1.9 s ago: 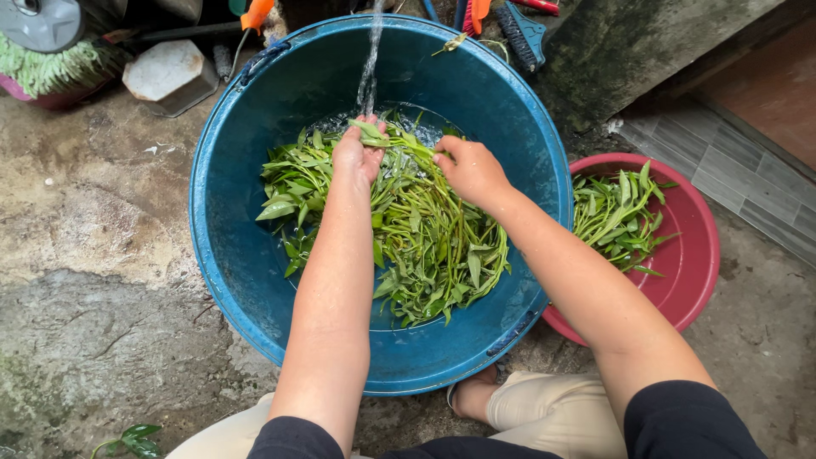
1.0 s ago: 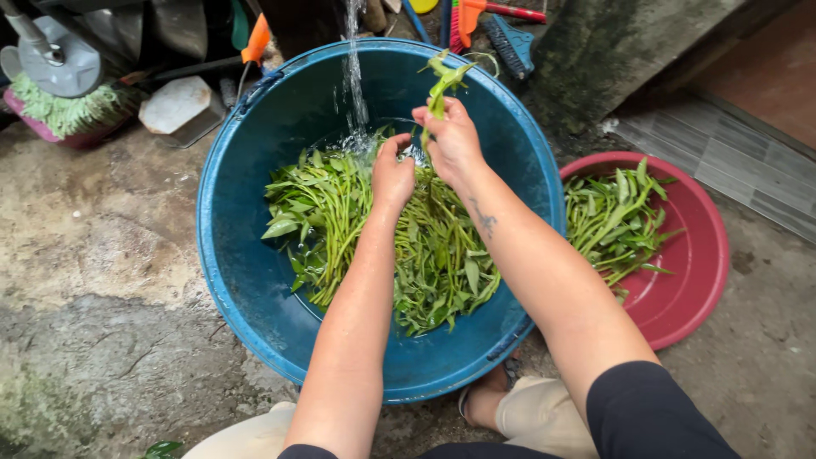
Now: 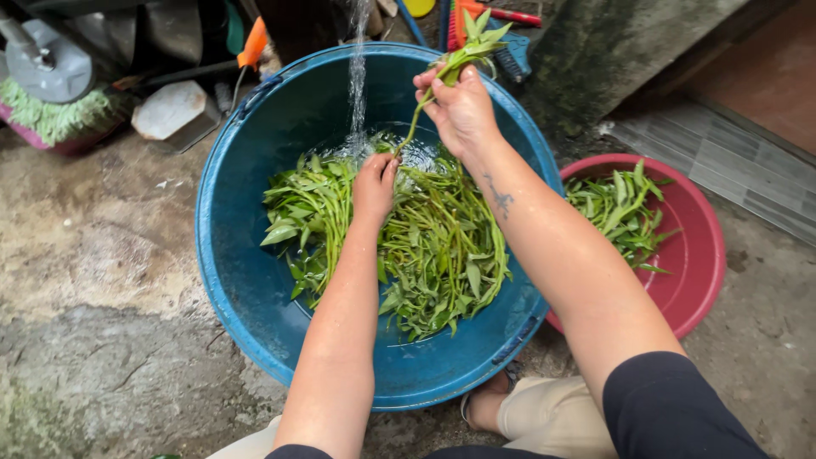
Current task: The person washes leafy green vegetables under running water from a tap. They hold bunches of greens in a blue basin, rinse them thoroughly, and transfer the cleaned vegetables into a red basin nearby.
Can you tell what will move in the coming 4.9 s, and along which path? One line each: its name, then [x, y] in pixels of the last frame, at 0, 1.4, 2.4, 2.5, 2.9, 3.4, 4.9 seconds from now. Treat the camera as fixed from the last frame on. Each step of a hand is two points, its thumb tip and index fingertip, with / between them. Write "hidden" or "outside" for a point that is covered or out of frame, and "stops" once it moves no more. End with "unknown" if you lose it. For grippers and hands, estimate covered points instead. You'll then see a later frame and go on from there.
leafy green sprig: [436, 84] [663, 269] [675, 290] stops
leafy green sprig: hidden hidden [380, 174] [371, 166] [366, 161] [353, 163] [356, 167]
left hand: [397, 160]/[395, 159] [578, 255]/[579, 247] [371, 188]/[368, 186] [370, 183]/[366, 178] [373, 176]/[371, 170] [355, 173]/[353, 168] [365, 170]/[358, 166]
right hand: [433, 81]/[441, 67] [612, 230]/[636, 217] [405, 188]/[402, 183] [400, 176]/[396, 169] [385, 169]/[377, 156] [374, 168]/[367, 153] [368, 165]/[364, 159]

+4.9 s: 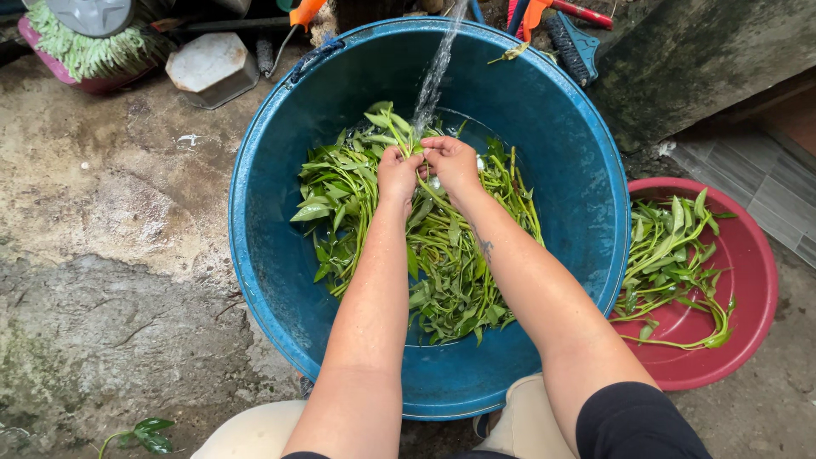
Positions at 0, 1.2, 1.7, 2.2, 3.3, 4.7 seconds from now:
left hand: [419, 155]/[412, 149] [405, 136]/[405, 138] [401, 136]/[410, 136] [411, 133]/[410, 129] [413, 128]/[413, 126] [409, 126]/[411, 123]

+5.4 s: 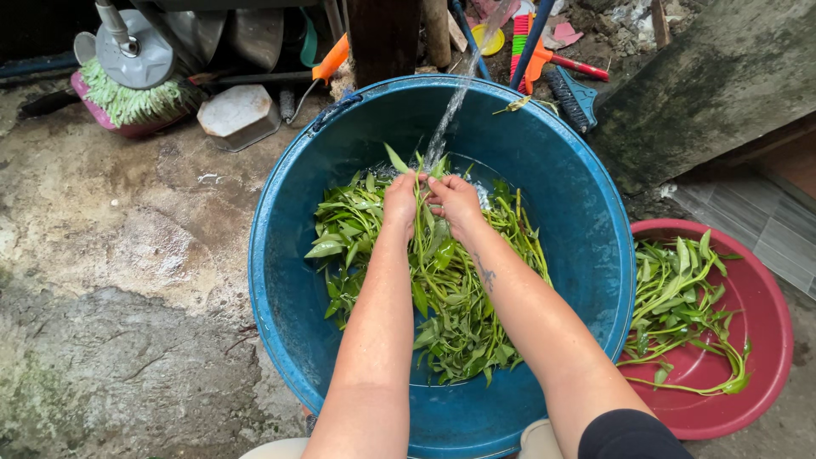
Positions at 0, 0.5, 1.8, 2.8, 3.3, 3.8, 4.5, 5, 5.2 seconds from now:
leafy green sprig: [420, 181] [426, 177] [434, 142] [457, 153] [467, 141] [462, 159] [455, 168] [457, 176] [458, 177]
left hand: [410, 170]/[425, 176] [422, 175]/[426, 167] [427, 159]/[440, 162] [414, 177]/[421, 174] [431, 130]/[419, 119] [461, 136]/[464, 131] [453, 144]/[456, 140] [455, 150]/[458, 145] [456, 155]/[458, 148]
right hand: [430, 180]/[435, 189] [428, 185]/[428, 175] [440, 138]/[438, 138] [477, 136]/[474, 145] [467, 124]/[472, 125] [465, 151]/[467, 153] [452, 130]/[454, 135] [459, 142]/[457, 142] [460, 144]/[457, 145]

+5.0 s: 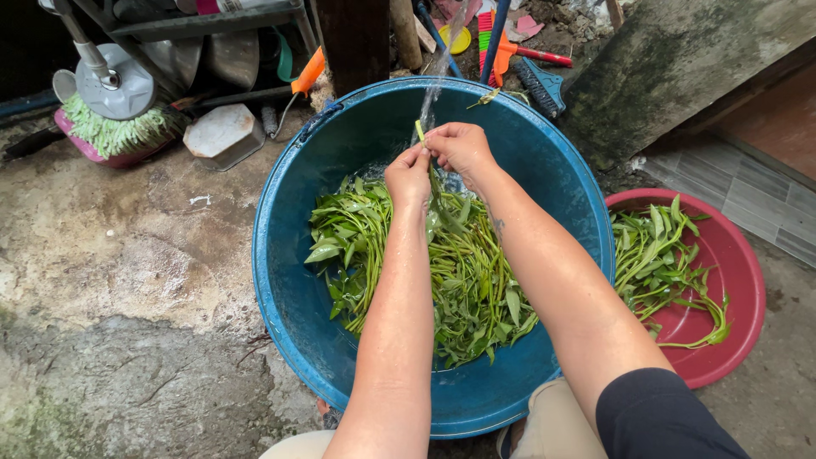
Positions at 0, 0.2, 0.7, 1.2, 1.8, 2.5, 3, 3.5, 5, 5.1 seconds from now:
leafy green sprig: [431, 172] [432, 173] [428, 174] [429, 175] [419, 184] [417, 180] [430, 178] [452, 159] [632, 348] [629, 336]
left hand: [426, 148]/[429, 143] [428, 153]/[429, 146] [420, 158]/[420, 152] [423, 165]/[424, 160] [409, 162]/[408, 159] [402, 152]/[414, 159] [433, 161]/[434, 153] [448, 183]/[446, 172] [652, 338]/[653, 326] [652, 333]/[655, 323]
right hand: [428, 139]/[426, 140] [429, 142]/[427, 143] [425, 150]/[427, 149] [427, 157]/[430, 157] [417, 151]/[422, 160] [411, 151]/[409, 142] [424, 133]/[433, 130] [479, 112]/[484, 109] [620, 352]/[630, 350] [613, 340]/[620, 336]

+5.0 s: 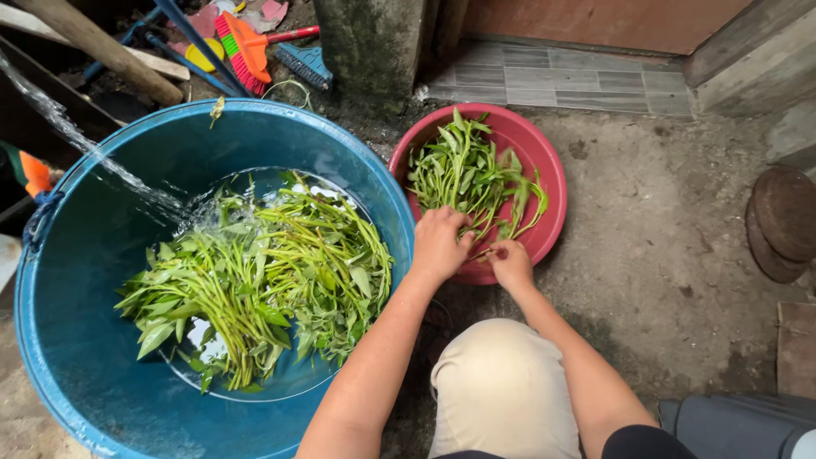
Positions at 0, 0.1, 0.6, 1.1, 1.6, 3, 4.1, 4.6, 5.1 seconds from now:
leafy green sprig: hidden hidden hidden hidden [250, 242] [200, 214] [214, 220] [231, 217] [212, 216]
left hand: [472, 235]/[469, 225] [469, 232]/[467, 222] [328, 214]/[325, 206] [243, 269]/[218, 262] [238, 239]/[252, 246] [176, 213]/[171, 217] [217, 222]/[217, 223] [237, 224]/[238, 223] [207, 217]/[203, 215]
right hand: [489, 253]/[494, 247] [477, 247]/[480, 241] [345, 204]/[345, 199] [272, 227]/[272, 223] [240, 226]/[240, 226] [178, 185]/[188, 189] [204, 203]/[211, 203] [226, 197]/[222, 192] [216, 188]/[226, 186]

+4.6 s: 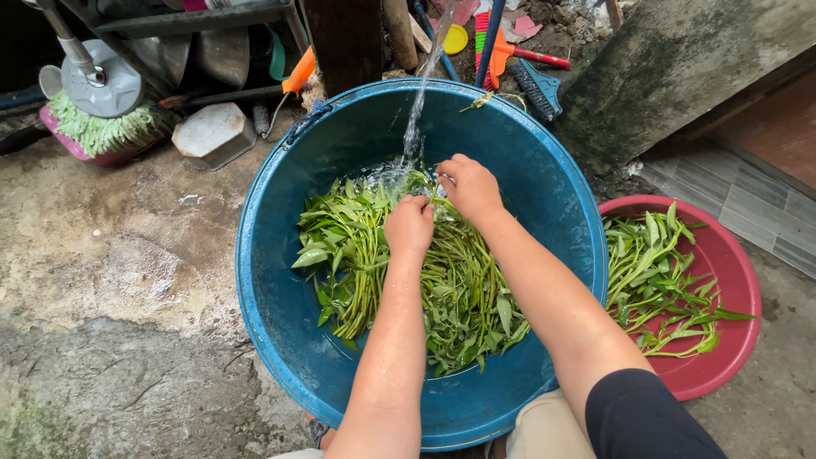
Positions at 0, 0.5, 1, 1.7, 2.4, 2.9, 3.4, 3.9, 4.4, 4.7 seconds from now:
leafy green sprig: [431, 198] [414, 187] [397, 162] [401, 163] [397, 173] [400, 186] [408, 190] [395, 182] [393, 166] [394, 169]
left hand: [430, 205]/[429, 204] [411, 185]/[407, 181] [394, 154]/[396, 157] [402, 164]/[404, 161] [390, 166]/[390, 163] [370, 185]/[326, 191] [400, 186]/[399, 188] [385, 187]/[388, 178] [395, 181]/[398, 181] [398, 185]/[403, 187]
right hand: [441, 180]/[441, 174] [437, 167]/[444, 170] [395, 144]/[398, 141] [390, 146]/[397, 146] [400, 171]/[401, 167] [424, 187]/[422, 180] [413, 179]/[411, 174] [393, 154]/[391, 156] [396, 162]/[396, 160] [401, 169]/[402, 163]

